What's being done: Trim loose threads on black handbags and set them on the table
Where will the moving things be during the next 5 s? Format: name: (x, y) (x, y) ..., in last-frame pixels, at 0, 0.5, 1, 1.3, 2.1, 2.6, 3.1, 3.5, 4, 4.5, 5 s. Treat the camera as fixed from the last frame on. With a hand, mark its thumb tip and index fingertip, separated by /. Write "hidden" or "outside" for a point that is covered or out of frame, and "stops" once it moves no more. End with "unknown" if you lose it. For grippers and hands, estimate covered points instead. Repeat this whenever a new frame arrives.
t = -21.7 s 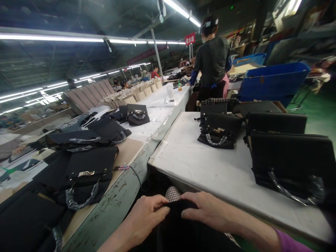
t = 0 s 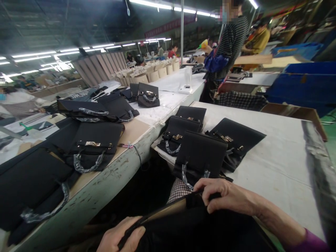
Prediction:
black handbag: (194, 230) (201, 228) (189, 227) (190, 227) (205, 227) (206, 223) (205, 227) (203, 230) (221, 228) (229, 226) (226, 223)
right hand: (206, 209)/(208, 209) (203, 195)/(206, 198) (195, 189)/(199, 193) (197, 189)/(200, 193) (202, 193)/(204, 195) (206, 196)/(206, 197) (206, 196)/(206, 197) (206, 199)/(206, 201) (216, 206)/(213, 201) (219, 207)/(219, 202) (217, 198)/(219, 201)

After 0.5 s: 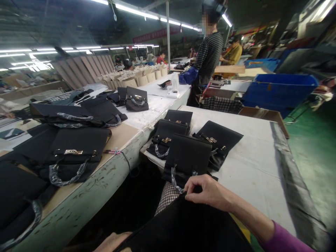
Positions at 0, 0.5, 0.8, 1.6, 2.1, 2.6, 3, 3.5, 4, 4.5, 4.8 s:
black handbag: (186, 230) (175, 231) (177, 230) (190, 228) (191, 224) (191, 228) (189, 232) (204, 227) (212, 224) (209, 221) (209, 221)
right hand: (188, 197)/(191, 199) (182, 191)/(185, 195) (183, 191)/(186, 194) (187, 194)/(189, 196) (191, 196)/(191, 197) (192, 197)/(192, 198) (191, 200)/(191, 202) (201, 205)/(198, 201) (203, 206)/(203, 201) (202, 198)/(203, 200) (203, 200)/(203, 196)

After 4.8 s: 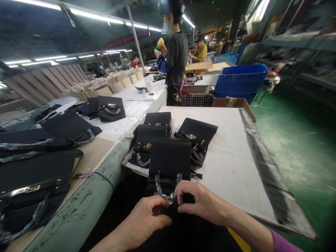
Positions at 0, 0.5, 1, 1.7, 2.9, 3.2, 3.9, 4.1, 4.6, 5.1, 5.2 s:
black handbag: (186, 235) (188, 238) (188, 245) (190, 248) (191, 248) (187, 241) (186, 236) stops
left hand: (170, 221)/(174, 215) (171, 223)/(177, 215) (168, 222)/(175, 220) (163, 221)/(169, 222) (171, 222)/(188, 224) (167, 223)/(172, 206) (169, 223)/(172, 220) (170, 223)/(171, 221) (168, 223)/(169, 219) (170, 213)/(168, 218) (170, 212)/(168, 217)
right hand: (180, 210)/(179, 206) (183, 217)/(176, 209) (181, 228)/(174, 217) (182, 233)/(182, 226) (181, 230)/(178, 219) (177, 216)/(179, 213) (180, 205)/(182, 207) (181, 205)/(184, 208) (182, 207)/(185, 209) stops

